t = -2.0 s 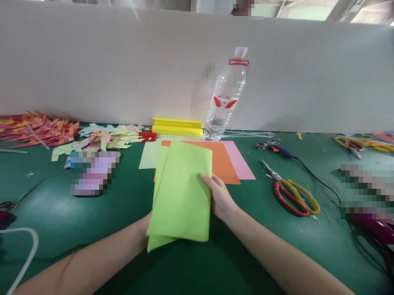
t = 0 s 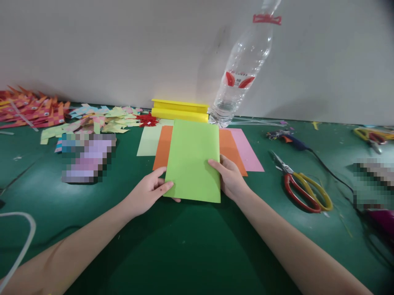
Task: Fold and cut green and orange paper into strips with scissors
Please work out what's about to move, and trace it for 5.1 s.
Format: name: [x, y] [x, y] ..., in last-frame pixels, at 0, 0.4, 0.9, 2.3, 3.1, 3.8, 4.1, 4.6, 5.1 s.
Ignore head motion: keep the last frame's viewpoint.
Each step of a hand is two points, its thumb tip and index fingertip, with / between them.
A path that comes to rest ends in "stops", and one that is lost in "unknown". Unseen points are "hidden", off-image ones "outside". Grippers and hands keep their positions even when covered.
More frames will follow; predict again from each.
bright green paper sheet: [194, 161] [194, 162] [194, 162] [195, 160] [199, 157] [199, 160] [198, 160] [198, 161] [195, 141]
left hand: [177, 186]/[178, 170] [170, 178]/[176, 171] [172, 179]/[182, 198] [173, 181]/[166, 199] [176, 189]/[177, 198] [170, 178]/[179, 194] [175, 181]/[179, 200] [178, 188]/[174, 202] [166, 171]/[162, 183]
right hand: [209, 159]/[208, 155] [209, 160]/[208, 155] [209, 160]/[209, 155] [210, 160]/[209, 155] [216, 154]/[214, 154] [215, 155]/[213, 154] [215, 156]/[212, 154] [214, 156]/[212, 154] [198, 177]/[197, 162]

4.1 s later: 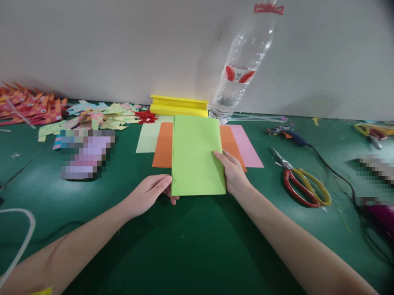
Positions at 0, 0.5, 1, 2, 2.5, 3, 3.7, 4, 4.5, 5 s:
bright green paper sheet: [198, 156] [197, 157] [195, 137] [202, 134] [203, 133] [202, 133] [204, 137] [195, 142] [193, 144] [192, 144]
left hand: [174, 177]/[179, 196] [177, 184]/[173, 198] [165, 168]/[162, 179] [149, 159]/[171, 182] [151, 160]/[171, 183] [153, 160]/[171, 184] [185, 192]/[186, 197] [183, 188]/[183, 209] stops
right hand: [215, 151]/[212, 150] [213, 152]/[211, 150] [197, 173]/[196, 158] [197, 172]/[197, 162] [197, 172]/[197, 161] [198, 172]/[197, 161] [194, 175]/[193, 164] [191, 181]/[188, 168] stops

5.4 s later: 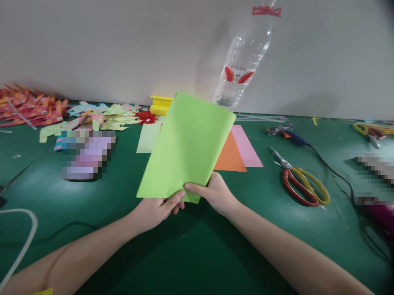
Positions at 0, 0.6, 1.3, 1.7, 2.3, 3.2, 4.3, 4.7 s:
bright green paper sheet: [187, 147] [167, 139] [163, 137] [180, 153] [184, 169] [185, 184] [179, 139] [187, 148]
left hand: [184, 193]/[178, 212] [177, 180]/[177, 200] [177, 178]/[176, 198] [185, 194]/[177, 218] [190, 209]/[180, 236] [195, 228]/[180, 256] [158, 159]/[157, 165] [130, 144]/[125, 133]
right hand: [187, 188]/[184, 177] [190, 175]/[191, 189] [191, 177]/[192, 191] [199, 168]/[211, 188] [223, 148]/[231, 160] unknown

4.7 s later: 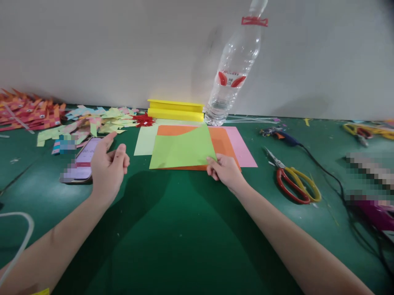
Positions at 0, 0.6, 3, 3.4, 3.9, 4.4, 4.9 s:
bright green paper sheet: [183, 150] [176, 158] [157, 163] [155, 164] [155, 164] [159, 169] [158, 168]
scissors with red and yellow handles: [289, 179] [289, 179] [262, 162] [230, 192] [229, 191] [226, 196] [225, 180]
left hand: [127, 147]/[123, 136] [180, 197]/[185, 173] [169, 183]/[170, 161] [167, 185]/[169, 162] [167, 185]/[169, 162] [168, 186]/[172, 164] [174, 175]/[172, 161]
right hand: [206, 158]/[210, 166] [216, 156]/[215, 147] [249, 172]/[259, 158] [228, 206]/[226, 183] [231, 199]/[226, 180] [230, 203]/[221, 185] [232, 186]/[221, 171]

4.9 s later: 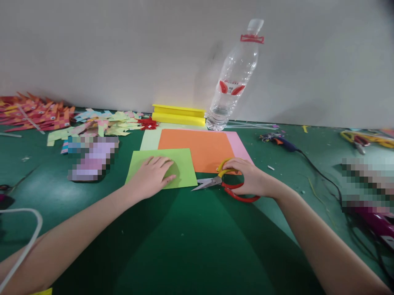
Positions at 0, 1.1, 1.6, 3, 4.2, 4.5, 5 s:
bright green paper sheet: [162, 169] [162, 168] [162, 168] [172, 168] [171, 168] [172, 168] [175, 166]
scissors with red and yellow handles: [226, 181] [217, 189] [219, 189] [223, 187] [208, 192] [208, 192] [205, 190]
left hand: [177, 175]/[174, 163] [183, 172]/[195, 167] [184, 171]/[195, 162] [181, 172]/[191, 165] [179, 171]/[190, 165] [177, 170]/[184, 166] [181, 168]/[188, 162]
right hand: [232, 188]/[222, 174] [222, 196]/[213, 180] [224, 196]/[215, 181] [227, 194]/[218, 179] [213, 201]/[205, 185] [212, 200]/[205, 185] [208, 197]/[203, 181]

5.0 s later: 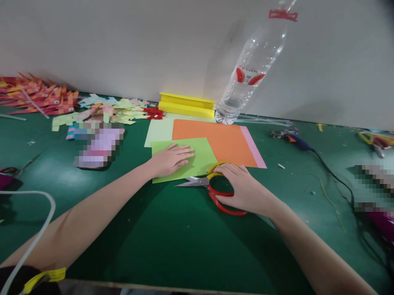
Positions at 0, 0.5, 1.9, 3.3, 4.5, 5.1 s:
bright green paper sheet: [182, 159] [183, 159] [184, 159] [185, 155] [185, 147] [190, 144]
scissors with red and yellow handles: [214, 185] [210, 184] [192, 187] [253, 154] [267, 160] [267, 160]
left hand: [189, 162]/[195, 155] [185, 159]/[194, 156] [183, 157]/[194, 155] [179, 176]/[180, 163] [177, 164]/[175, 165] [164, 146]/[163, 149]
right hand: [217, 193]/[212, 176] [215, 192]/[207, 177] [195, 195]/[192, 180] [253, 157]/[264, 145] [228, 168]/[223, 156] [246, 159]/[250, 141]

